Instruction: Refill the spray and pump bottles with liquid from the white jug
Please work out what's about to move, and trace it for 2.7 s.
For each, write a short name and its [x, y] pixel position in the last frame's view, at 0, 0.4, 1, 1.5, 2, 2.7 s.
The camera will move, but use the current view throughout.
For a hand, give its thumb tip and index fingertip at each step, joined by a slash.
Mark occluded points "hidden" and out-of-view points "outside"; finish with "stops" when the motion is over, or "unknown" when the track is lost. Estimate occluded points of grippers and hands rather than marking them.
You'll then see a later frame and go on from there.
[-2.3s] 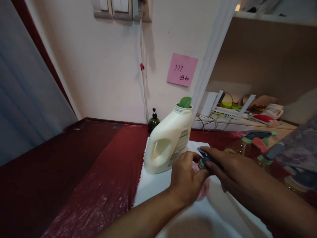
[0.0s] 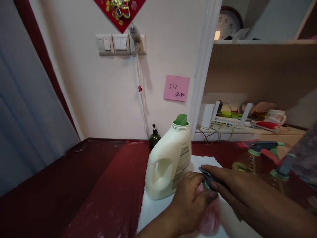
pink spray bottle: [210, 210] [211, 211] [212, 210] [212, 211] [212, 211] [211, 203]
left hand: [219, 193]/[216, 189] [217, 193]/[212, 186] [219, 192]/[213, 186] [220, 193]/[210, 182] [226, 195]/[211, 180] [225, 235]/[212, 185]
right hand: [211, 181]/[199, 180] [209, 182]/[201, 184] [210, 181]/[202, 184] [211, 181]/[203, 184] [211, 181]/[203, 183] [213, 180]/[202, 173]

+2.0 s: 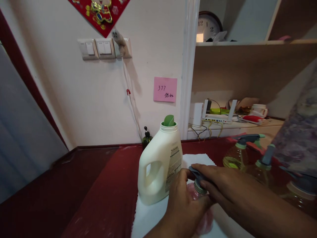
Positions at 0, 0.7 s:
pink spray bottle: [203, 212] [202, 203]
left hand: [215, 193]/[201, 179] [217, 234]/[203, 184]
right hand: [200, 180]/[193, 183] [201, 180]/[191, 173]

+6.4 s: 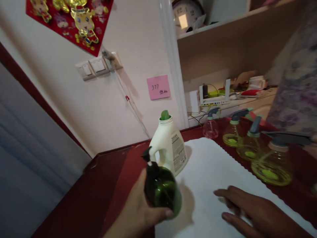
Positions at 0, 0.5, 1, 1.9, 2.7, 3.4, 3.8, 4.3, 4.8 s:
white jug with green spout: [167, 145] [167, 145] [167, 145] [167, 145] [167, 145] [167, 145] [167, 145] [168, 148] [146, 134]
dark green round bottle: [162, 190] [214, 167] [217, 169] [212, 172] [214, 176] [211, 175] [212, 177] [208, 167] [198, 162]
black pump head with tube: [150, 162] [206, 144] [208, 146] [193, 141] [138, 164] [123, 185] [124, 184] [121, 185] [121, 185]
left hand: [172, 208]/[162, 171] [236, 185]/[206, 146] [212, 155]/[211, 146] [197, 148]/[195, 137] [142, 172]/[141, 159] [123, 188]/[125, 182] [126, 186]/[125, 175] [162, 156]/[160, 149] [136, 137]/[133, 137]

